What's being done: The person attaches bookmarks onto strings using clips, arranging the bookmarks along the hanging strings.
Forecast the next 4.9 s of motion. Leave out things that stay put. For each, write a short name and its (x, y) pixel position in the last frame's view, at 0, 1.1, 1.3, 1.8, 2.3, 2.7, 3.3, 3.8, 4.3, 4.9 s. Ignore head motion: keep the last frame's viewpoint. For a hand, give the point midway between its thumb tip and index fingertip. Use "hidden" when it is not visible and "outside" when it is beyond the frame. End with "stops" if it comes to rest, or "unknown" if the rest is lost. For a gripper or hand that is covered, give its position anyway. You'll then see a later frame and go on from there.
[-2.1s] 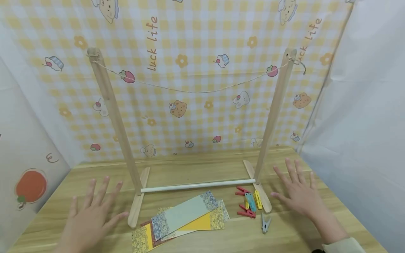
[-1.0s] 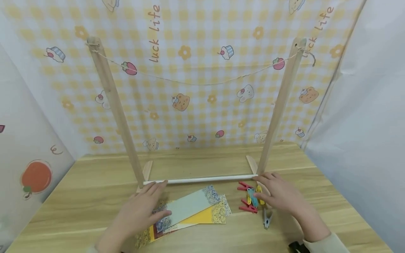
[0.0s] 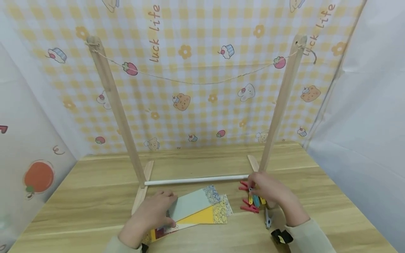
pale green bookmark with blue patterned ends: (189, 205) (187, 203) (187, 202) (183, 202) (181, 200) (178, 199) (170, 187) (160, 174) (153, 164) (142, 145)
light blue clip: (256, 200) (256, 197) (253, 193) (251, 189) (250, 185) (249, 185) (245, 183) (237, 179) (218, 167) (195, 147)
left hand: (174, 214) (172, 210) (170, 208) (166, 206) (164, 207) (160, 205) (152, 195) (139, 185) (132, 177) (119, 163)
right hand: (247, 194) (255, 196) (254, 195) (250, 190) (246, 183) (243, 184) (239, 178) (231, 175) (212, 164) (187, 143)

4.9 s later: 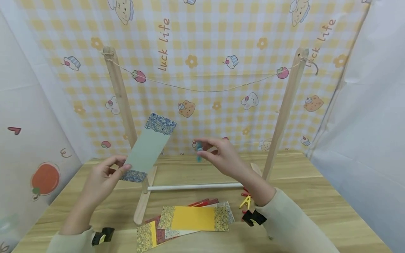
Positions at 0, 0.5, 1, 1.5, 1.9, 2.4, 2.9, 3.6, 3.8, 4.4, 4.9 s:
pale green bookmark with blue patterned ends: (148, 148) (143, 137) (138, 124) (133, 118) (133, 115) (136, 116) (137, 116) (137, 116) (138, 116) (138, 122) (136, 122)
light blue clip: (199, 152) (184, 127) (170, 107) (160, 83) (151, 74) (142, 66) (137, 67) (135, 73) (136, 73) (131, 80) (131, 80)
left hand: (126, 166) (123, 158) (120, 148) (121, 142) (125, 140) (126, 138) (126, 138) (126, 138) (126, 138) (127, 142) (120, 145)
right hand: (192, 147) (179, 120) (165, 98) (155, 73) (146, 60) (136, 53) (130, 54) (124, 62) (125, 61) (138, 61) (171, 85)

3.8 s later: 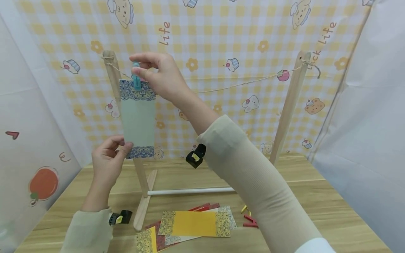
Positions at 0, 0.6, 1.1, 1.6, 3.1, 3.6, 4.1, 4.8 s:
left hand: (127, 142) (127, 146) (120, 149) (118, 161) (185, 211) (188, 216) (187, 221) (183, 226)
right hand: (126, 63) (139, 63) (173, 87) (203, 133) (263, 203) (268, 220) (270, 227) (264, 224)

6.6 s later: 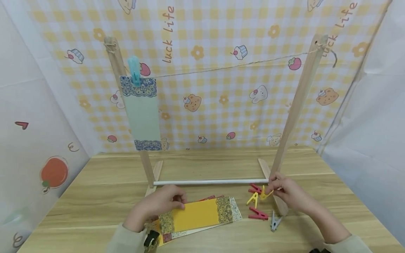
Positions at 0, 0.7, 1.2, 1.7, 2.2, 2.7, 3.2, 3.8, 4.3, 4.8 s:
yellow bookmark with patterned ends: (196, 214) (193, 202) (187, 197) (184, 189) (179, 176) (172, 163) (169, 151) (164, 136) (162, 127) (163, 123)
yellow clip: (265, 194) (258, 190) (252, 183) (244, 178) (235, 170) (225, 156) (216, 139) (202, 121) (189, 99) (179, 80)
left hand: (183, 209) (178, 200) (169, 196) (164, 189) (158, 179) (151, 170) (149, 162) (147, 152) (149, 144) (151, 141)
right hand: (267, 196) (260, 192) (254, 186) (246, 182) (236, 165) (224, 153) (214, 134) (200, 114) (188, 90) (177, 71)

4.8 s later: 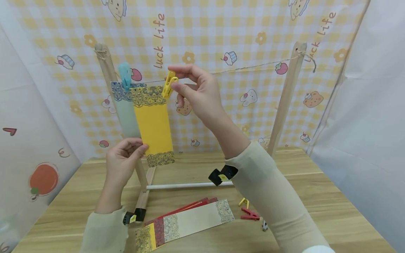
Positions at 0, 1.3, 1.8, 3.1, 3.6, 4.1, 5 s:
yellow clip: (169, 84) (154, 70) (155, 78) (153, 85) stops
left hand: (143, 145) (145, 143) (145, 143) (146, 155) (148, 164) (153, 175) (184, 200)
right hand: (167, 75) (147, 58) (146, 67) (161, 74) (174, 100) (196, 132) (252, 182)

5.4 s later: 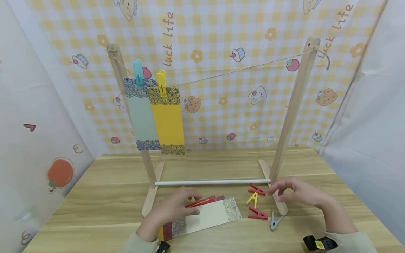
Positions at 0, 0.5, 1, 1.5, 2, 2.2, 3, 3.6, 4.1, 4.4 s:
cream bookmark with patterned ends: (206, 216) (206, 217) (206, 217) (206, 216) (206, 215) (206, 215) (207, 216) (208, 217) (207, 211) (206, 206)
gray clip: (275, 222) (275, 222) (274, 221) (274, 221) (271, 218) (270, 216) (270, 204) (271, 198) (268, 194) (266, 193)
left hand: (200, 207) (198, 213) (194, 219) (192, 223) (191, 223) (191, 222) (190, 222) (192, 220) (190, 216) (189, 212)
right hand: (272, 197) (277, 212) (276, 222) (278, 224) (275, 219) (273, 216) (270, 204) (268, 194) (267, 192) (265, 191)

